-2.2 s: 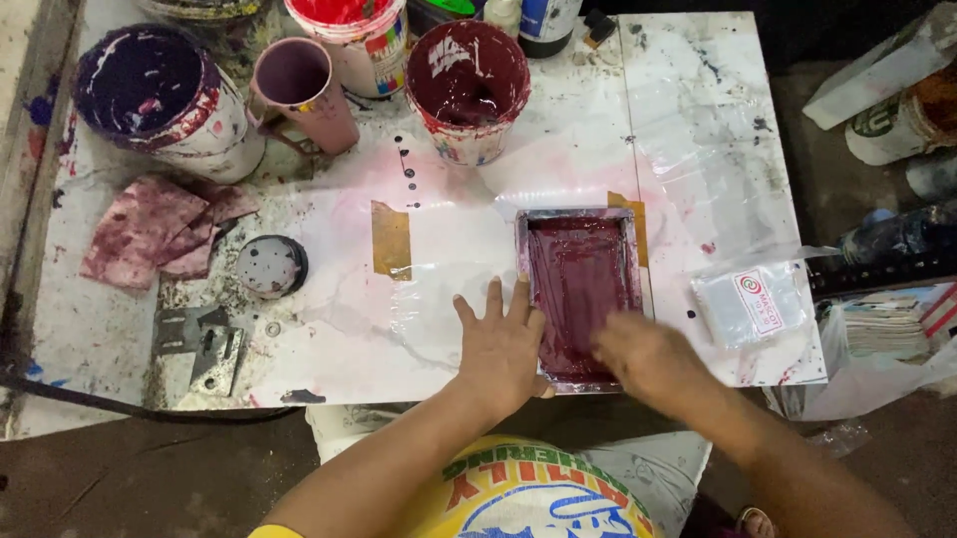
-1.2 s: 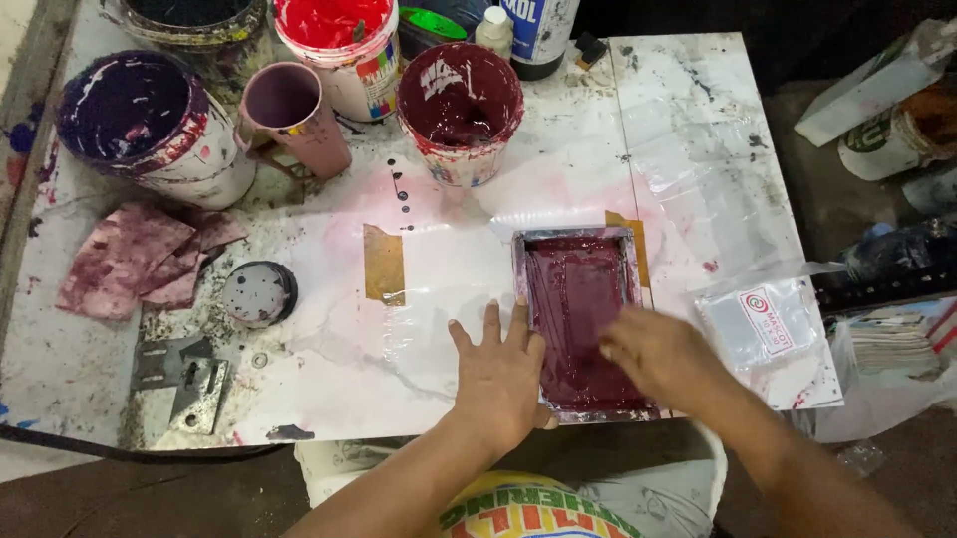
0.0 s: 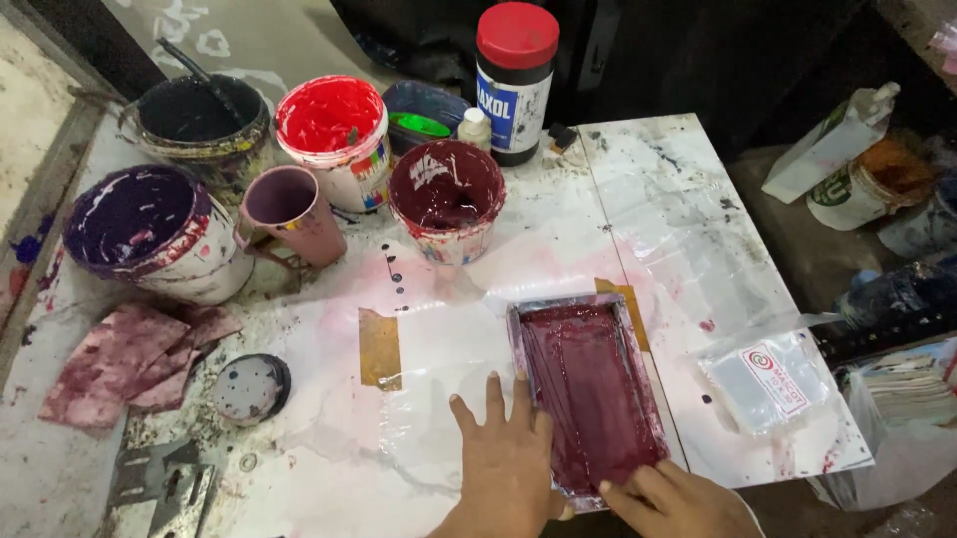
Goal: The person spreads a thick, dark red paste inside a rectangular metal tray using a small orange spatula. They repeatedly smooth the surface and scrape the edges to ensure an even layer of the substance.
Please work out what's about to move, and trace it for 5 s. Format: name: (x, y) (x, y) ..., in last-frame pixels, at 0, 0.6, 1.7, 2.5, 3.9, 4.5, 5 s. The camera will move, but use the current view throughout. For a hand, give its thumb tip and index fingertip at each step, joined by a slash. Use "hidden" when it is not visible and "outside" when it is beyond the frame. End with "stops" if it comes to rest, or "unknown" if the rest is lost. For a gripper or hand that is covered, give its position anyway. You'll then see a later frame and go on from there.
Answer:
left hand: (569, 511)/(540, 417) (574, 468)/(541, 408) (539, 413)/(517, 407) (546, 389)/(526, 365) (548, 395)/(516, 398) (559, 392)/(520, 396) (544, 402)/(523, 412)
right hand: (629, 513)/(599, 483) (674, 415)/(672, 410) (656, 394)/(659, 388) (670, 395)/(667, 387) (664, 394)/(667, 397) (666, 394)/(671, 398) (665, 391)/(675, 407)

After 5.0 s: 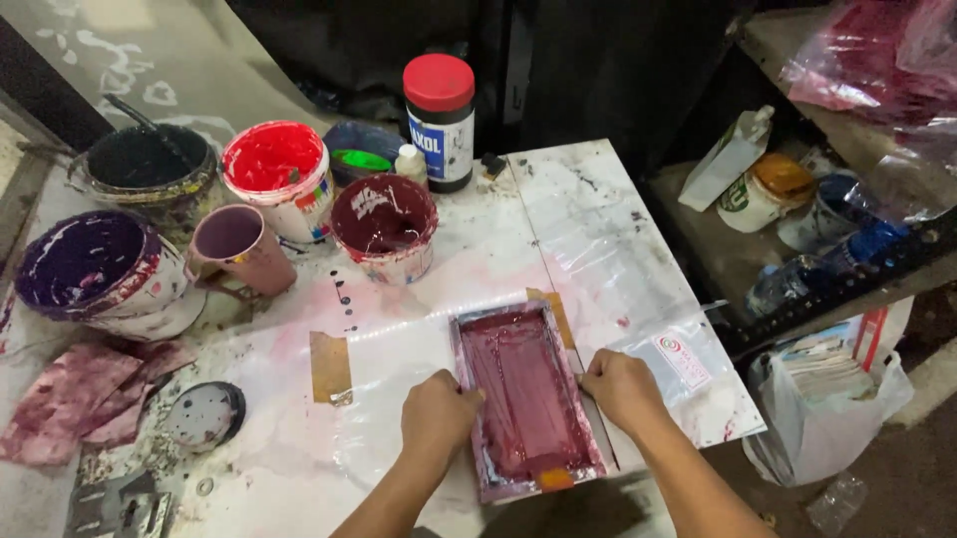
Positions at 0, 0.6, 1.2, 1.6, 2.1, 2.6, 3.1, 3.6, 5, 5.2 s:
rectangular metal tray with dark red paste: (525, 399) (525, 399) (525, 399) (525, 399) (527, 391) (528, 384) (426, 384) (425, 420) (452, 409) (448, 408)
left hand: (476, 395)/(459, 406) (465, 398)/(458, 404) (467, 398)/(459, 398) (466, 396)/(458, 396) (469, 396)/(461, 393) (466, 392)/(457, 392) (364, 396)/(347, 401) (360, 426)/(352, 435) (393, 414)/(386, 426) (396, 411)/(381, 417)
right hand: (584, 377)/(592, 390) (590, 383)/(591, 389) (588, 381)/(592, 384) (588, 382)/(592, 386) (591, 377)/(591, 384) (589, 376)/(594, 381) (589, 382)/(592, 386) (573, 445)/(546, 438) (543, 472)/(534, 469) (537, 478)/(528, 471)

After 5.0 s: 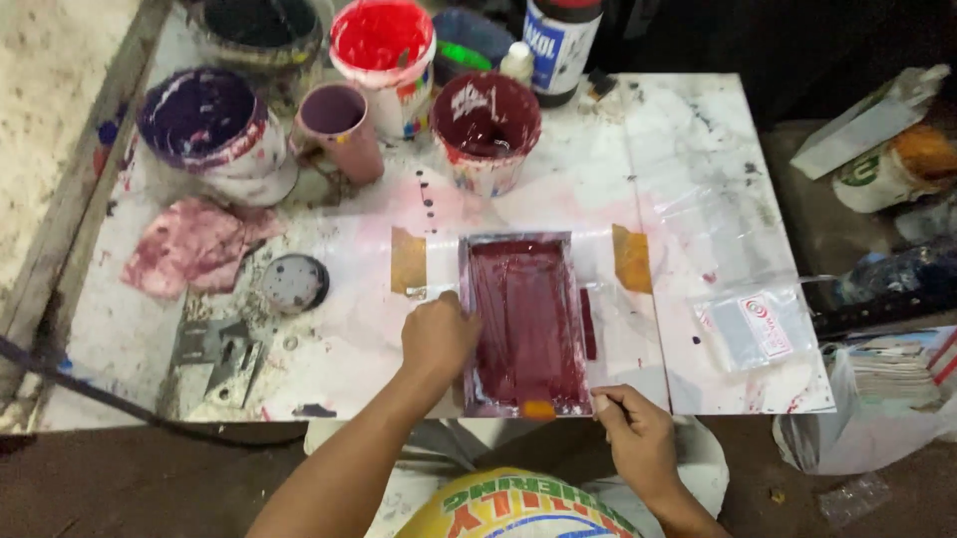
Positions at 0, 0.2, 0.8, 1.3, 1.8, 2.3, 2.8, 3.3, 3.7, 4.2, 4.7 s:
left hand: (465, 318)/(456, 327) (467, 316)/(451, 319) (455, 322)/(444, 328) (469, 321)/(453, 327) (470, 323)/(457, 331) (470, 324)/(457, 330) (473, 324)/(459, 330) (472, 324)/(459, 329) (474, 322)/(460, 329) (473, 324)/(460, 330) (485, 316)/(459, 324)
right hand: (602, 399)/(591, 395) (596, 403)/(587, 395) (621, 386)/(615, 357) (605, 396)/(589, 381) (605, 395)/(587, 382) (611, 395)/(591, 383) (608, 397)/(590, 387) (609, 396)/(589, 388) (607, 395)/(588, 386) (606, 396)/(589, 388) (615, 395)/(597, 382)

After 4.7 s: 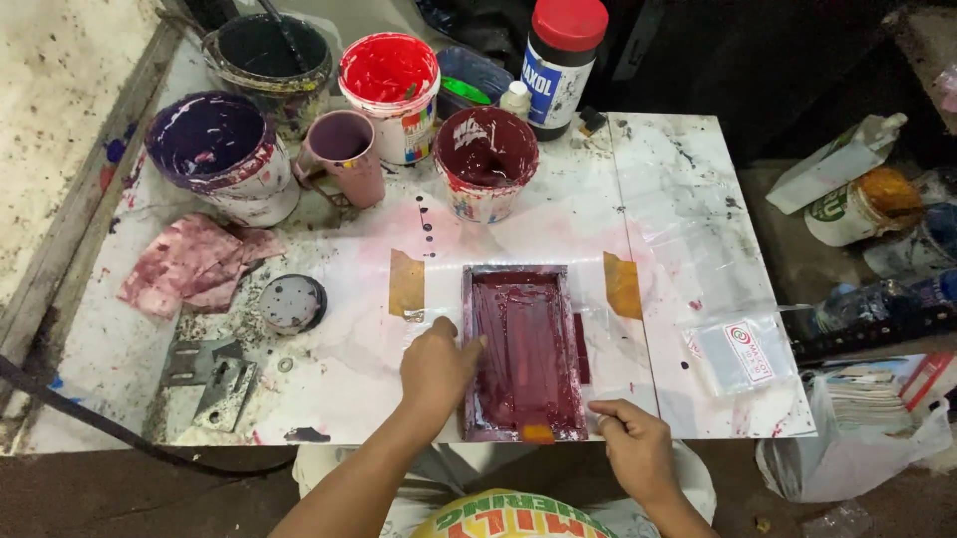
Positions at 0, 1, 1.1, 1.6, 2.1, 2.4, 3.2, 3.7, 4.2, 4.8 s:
small orange spatula: (535, 427) (535, 427) (535, 427) (529, 422) (540, 393) (514, 294) (528, 401) (522, 291) (541, 398) (530, 393)
left hand: (480, 339)/(454, 347) (483, 375)/(475, 339) (481, 376)/(473, 341) (493, 398)/(477, 343) (495, 437)/(475, 344) stops
right hand: (606, 419)/(589, 406) (608, 336)/(584, 303) (603, 337)/(585, 334) (534, 430)/(531, 423) (536, 393)/(536, 396) (528, 301)/(526, 294) (550, 399)/(533, 393) (523, 294)/(530, 295) (544, 401)/(542, 402) (555, 404)/(531, 386)

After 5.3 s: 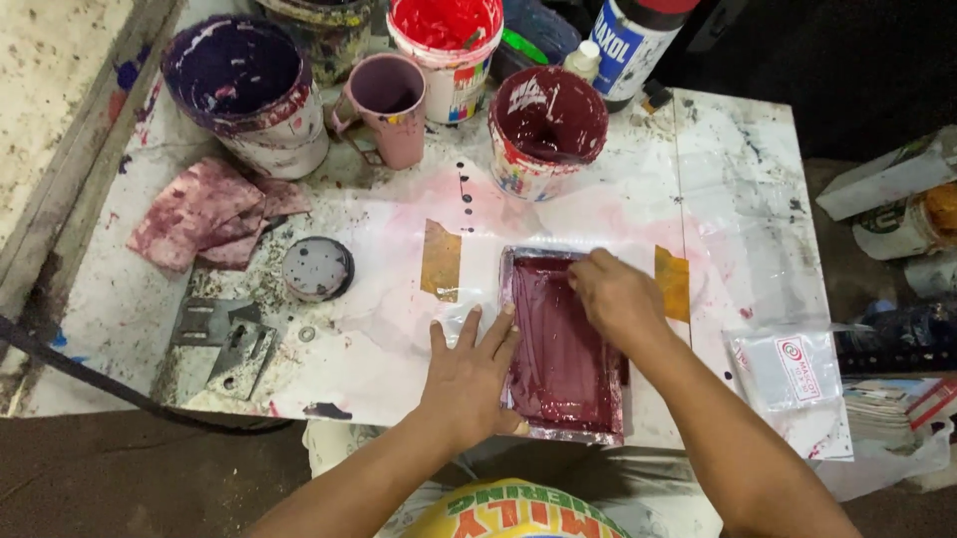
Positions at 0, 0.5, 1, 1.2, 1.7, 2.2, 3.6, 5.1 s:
small orange spatula: (576, 279) (564, 415) (565, 424) (565, 424) (570, 400) (558, 289) (565, 405) (592, 325)
right hand: (583, 287)/(577, 288) (575, 428)/(563, 411) (606, 423)/(608, 395) (601, 441)/(604, 402) (569, 391)/(583, 407) (561, 290)/(552, 283) (564, 404)/(565, 400) (588, 319)/(584, 316)

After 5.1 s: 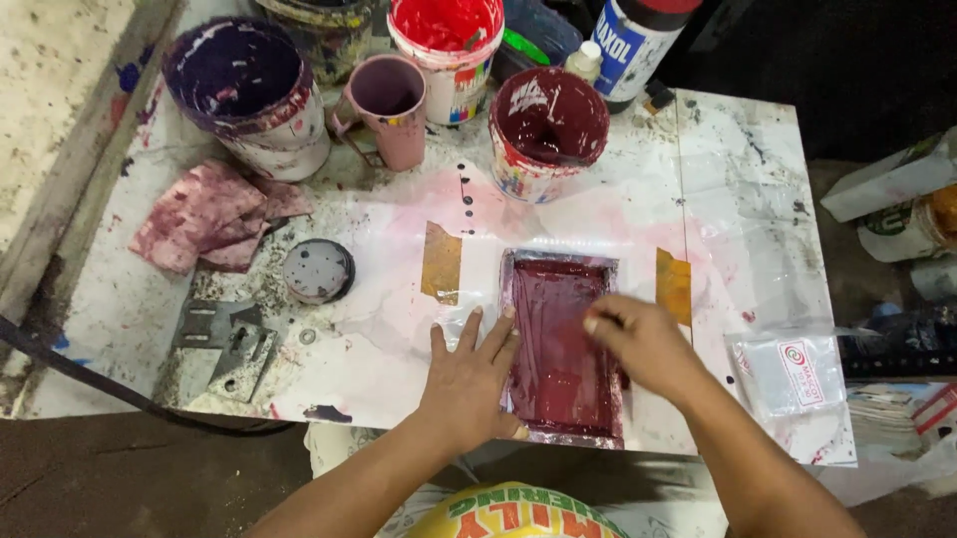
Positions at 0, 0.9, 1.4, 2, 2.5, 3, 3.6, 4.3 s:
small orange spatula: (592, 329) (567, 288) (560, 374) (564, 373) (566, 289) (568, 289) (555, 423) (566, 274)
right hand: (589, 322)/(584, 320) (574, 286)/(569, 280) (562, 373)/(563, 370) (567, 361)/(565, 372) (573, 287)/(570, 281) (576, 293)/(570, 284) (557, 419)/(562, 424) (574, 269)/(566, 270)

